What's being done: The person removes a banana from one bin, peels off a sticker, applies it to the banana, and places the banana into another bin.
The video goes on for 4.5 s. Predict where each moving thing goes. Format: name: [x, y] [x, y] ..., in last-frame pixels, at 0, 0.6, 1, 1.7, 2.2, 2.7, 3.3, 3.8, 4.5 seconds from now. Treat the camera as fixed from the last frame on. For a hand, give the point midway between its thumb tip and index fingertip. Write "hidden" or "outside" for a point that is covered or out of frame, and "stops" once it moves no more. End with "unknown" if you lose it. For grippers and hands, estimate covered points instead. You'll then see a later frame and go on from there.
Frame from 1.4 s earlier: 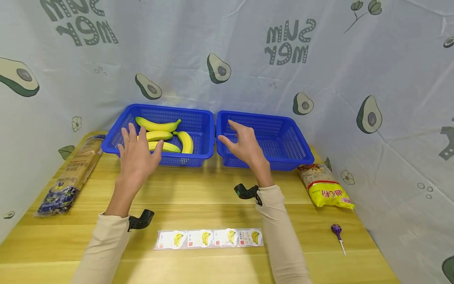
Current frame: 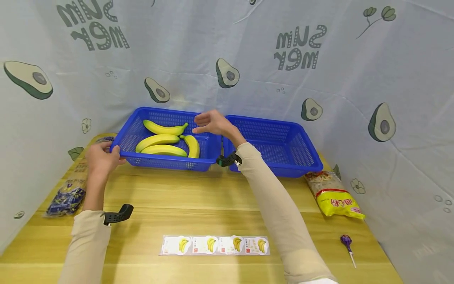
yellow banana: [193, 145] [193, 145] [193, 145] [193, 146] [196, 138] [201, 130] [210, 127] [216, 134] [221, 147]
left hand: [119, 144] [119, 144] [119, 144] [119, 145] [120, 144] [120, 145] [120, 145] [119, 146] [137, 139]
right hand: [201, 124] [199, 124] [197, 133] [197, 139] [197, 130] [200, 120] [208, 119] [214, 126] [221, 140]

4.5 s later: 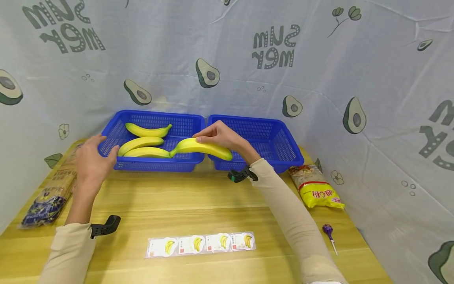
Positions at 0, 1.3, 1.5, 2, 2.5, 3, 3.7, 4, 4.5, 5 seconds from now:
yellow banana: [201, 146] [208, 167] [207, 169] [205, 173] [205, 179] [207, 185] [207, 189] stops
left hand: [116, 141] [189, 175] [189, 176] [186, 179] [188, 186] [192, 195] [193, 200] stops
right hand: [203, 139] [208, 160] [208, 162] [213, 175] [220, 182] [222, 186] [221, 191] stops

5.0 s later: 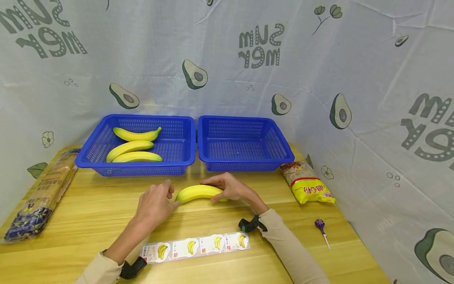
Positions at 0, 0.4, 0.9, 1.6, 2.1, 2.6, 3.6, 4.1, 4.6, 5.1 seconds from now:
white banana-print sticker: [237, 241] [237, 241] [237, 241] [237, 241] [237, 241] [232, 232] [223, 222] [219, 214] [217, 205] [217, 204]
strip of banana stickers: [195, 247] [195, 247] [195, 247] [195, 247] [194, 250] [195, 250] [186, 233] [183, 223] [184, 218] [184, 218]
left hand: [184, 202] [207, 216] [224, 242] [222, 249] [221, 247] [223, 244] [216, 226] [210, 218] [210, 212] [213, 209]
right hand: [214, 194] [215, 192] [216, 192] [217, 191] [218, 188] [217, 187] [217, 190] [218, 204] stops

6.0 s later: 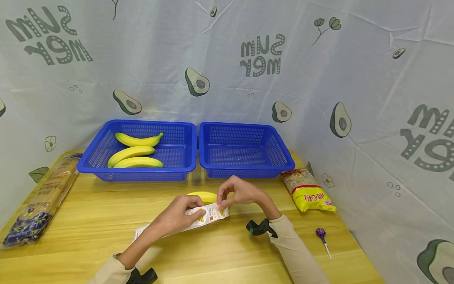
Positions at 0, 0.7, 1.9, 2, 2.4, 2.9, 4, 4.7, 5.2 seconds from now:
white banana-print sticker: [219, 211] [220, 207] [217, 203] [217, 202] [216, 203] [214, 202] [204, 198] stops
strip of banana stickers: [185, 223] [185, 222] [192, 246] stops
left hand: [213, 214] [209, 215] [224, 243] [223, 244] [223, 243] [207, 208] [202, 198] stops
right hand: [227, 208] [228, 203] [228, 197] [228, 197] [226, 197] [223, 197] [216, 192] stops

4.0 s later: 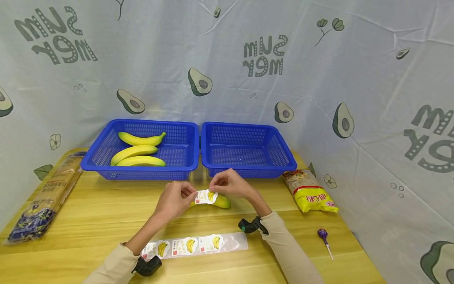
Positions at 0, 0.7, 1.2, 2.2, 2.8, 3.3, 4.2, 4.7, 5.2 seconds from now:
right hand: [218, 191] [215, 191] [214, 192] [214, 193] [211, 198] stops

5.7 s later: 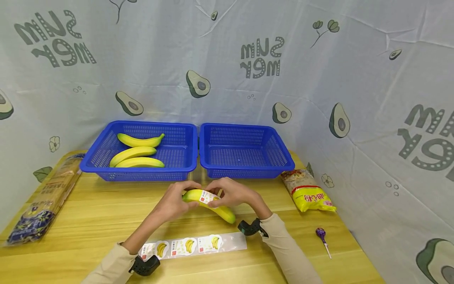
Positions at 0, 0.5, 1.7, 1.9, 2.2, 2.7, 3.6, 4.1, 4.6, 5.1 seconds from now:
yellow banana: [207, 197] [216, 188] [221, 148] [221, 144] [219, 143] [218, 141] [218, 148] [218, 153] stops
white banana-print sticker: [209, 197] [217, 189] [223, 147] [221, 144] [221, 143] [219, 140] [219, 149] [218, 153] stops
left hand: [208, 197] [213, 186] [214, 170] [214, 171] [217, 172] [215, 169] stops
right hand: [213, 201] [221, 186] [228, 139] [227, 136] [225, 135] [224, 134] [225, 143] [225, 149] stops

